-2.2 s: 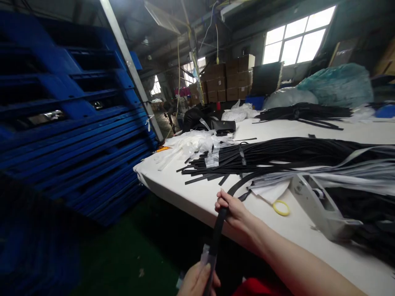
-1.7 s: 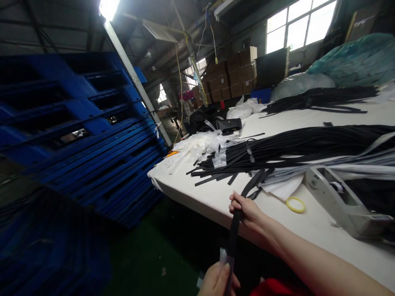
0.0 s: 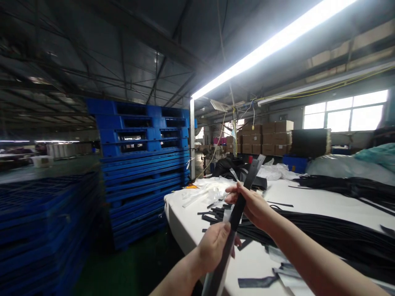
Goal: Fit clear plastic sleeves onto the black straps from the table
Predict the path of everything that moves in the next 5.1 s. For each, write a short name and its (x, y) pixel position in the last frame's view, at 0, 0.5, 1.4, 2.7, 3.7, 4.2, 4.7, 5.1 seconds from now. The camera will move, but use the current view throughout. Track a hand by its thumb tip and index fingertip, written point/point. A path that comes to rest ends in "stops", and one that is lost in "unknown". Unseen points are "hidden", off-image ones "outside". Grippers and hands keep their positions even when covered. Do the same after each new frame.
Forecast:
bunch of black straps: (235, 219) (239, 212) (242, 204) (238, 199) hidden hidden hidden hidden
clear plastic sleeve: (218, 271) (213, 280) outside outside hidden hidden hidden hidden
left hand: (230, 221)/(239, 246) (233, 210)/(244, 235) (233, 221)/(232, 234) (231, 215)/(237, 234) unknown
right hand: (235, 182)/(226, 191) (238, 172)/(228, 188) (253, 172)/(259, 158) (249, 173)/(243, 167) unknown

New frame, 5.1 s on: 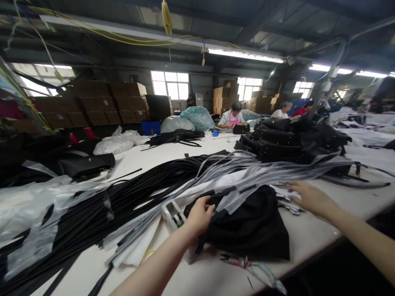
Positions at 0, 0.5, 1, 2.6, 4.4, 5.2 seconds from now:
clear plastic sleeve: hidden hidden hidden (126, 261) hidden outside
left hand: (214, 206)/(213, 198) outside outside outside unknown
right hand: (286, 203)/(288, 203) (259, 240)/(257, 235) outside/(138, 295) (131, 256)/(136, 256) unknown

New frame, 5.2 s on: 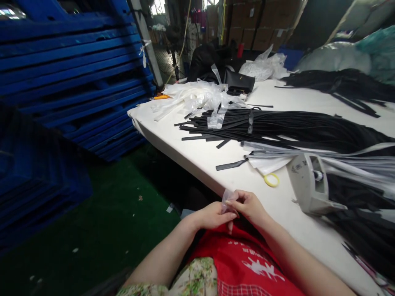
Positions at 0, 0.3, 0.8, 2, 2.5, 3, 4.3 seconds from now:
clear plastic sleeve: (227, 200) (224, 194) (220, 193) hidden (150, 213) (133, 245) (219, 220)
clear plastic sleeve: hidden hidden (268, 165) (214, 208) (163, 189) (175, 235) (220, 220)
left hand: (237, 214)/(230, 232) (232, 202)/(232, 218) (228, 200)/(228, 213) unknown
right hand: (226, 201)/(230, 205) (242, 188)/(245, 186) (265, 173)/(266, 169) (200, 248)/(203, 250) (237, 159)/(239, 160) (189, 195)/(198, 197) (208, 210)/(213, 212)

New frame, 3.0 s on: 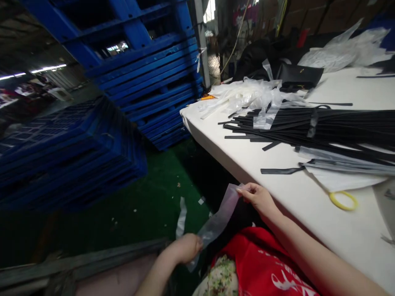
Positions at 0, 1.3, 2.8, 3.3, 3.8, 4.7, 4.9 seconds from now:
clear plastic sleeve: (181, 218) (265, 224) hidden (223, 187) (225, 188) (222, 198) (226, 201)
clear plastic sleeve: (217, 222) (267, 224) hidden (227, 184) (230, 184) (226, 195) (231, 197)
bunch of black straps: hidden hidden hidden (288, 147) (248, 148) (273, 171) (278, 173)
left hand: (208, 243)/(204, 251) (266, 229)/(274, 234) unknown
right hand: (236, 190)/(242, 194) (254, 210)/(260, 213) unknown

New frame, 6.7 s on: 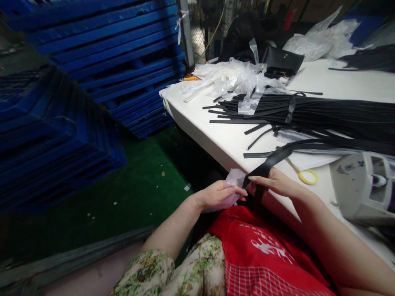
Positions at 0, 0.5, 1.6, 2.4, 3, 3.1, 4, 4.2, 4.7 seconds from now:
clear plastic sleeve: (233, 183) (230, 186) (243, 194) (240, 190) (226, 191) (221, 194) (227, 197) (227, 200) (230, 201)
clear plastic sleeve: (236, 178) (233, 176) (246, 193) (243, 186) (227, 191) (222, 195) (228, 198) (229, 200) (232, 201)
bunch of black straps: (268, 164) (267, 164) (294, 171) (276, 158) (264, 152) (264, 153) (256, 136) (278, 144) (271, 159)
left hand: (241, 188)/(249, 196) (240, 178)/(242, 190) (244, 204)/(251, 210) (246, 196)/(249, 205) (238, 181)/(240, 189) (237, 185)/(238, 193) (241, 187)/(242, 196) (242, 189)/(244, 198) (246, 191)/(249, 201)
right hand: (250, 179)/(253, 191) (244, 177)/(245, 186) (315, 161)/(283, 168) (266, 164)/(255, 172) (241, 163)/(247, 176) (251, 151)/(255, 167) (241, 149)/(244, 154) (283, 137)/(281, 137) (265, 165)/(264, 168)

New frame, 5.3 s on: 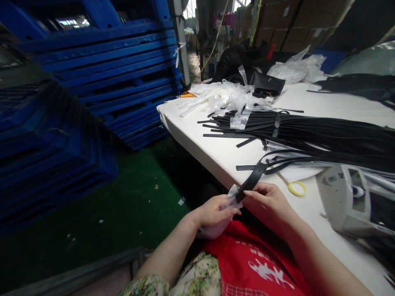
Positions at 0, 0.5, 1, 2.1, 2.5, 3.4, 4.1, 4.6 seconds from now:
clear plastic sleeve: (225, 210) (234, 200) (236, 199) (218, 232) (222, 230) (215, 210) (210, 210) (218, 205)
clear plastic sleeve: (228, 206) (236, 198) (237, 197) (218, 232) (222, 230) (215, 210) (210, 210) (218, 205)
bunch of black straps: (254, 177) (257, 181) (257, 182) (266, 196) (261, 185) (252, 170) (248, 167) (241, 171)
left hand: (239, 211)/(241, 216) (240, 208)/(240, 219) (240, 208)/(243, 219) (250, 210)/(247, 222) (254, 191)/(254, 205) (243, 174)/(241, 187) (235, 177)/(234, 189) (234, 171)/(235, 189)
right hand: (245, 192)/(244, 195) (247, 187)/(242, 190) (252, 185)/(248, 187) (282, 161)/(285, 164) (266, 158)/(264, 166) (259, 146)/(262, 150) (257, 143)/(257, 146) (253, 135)/(246, 146)

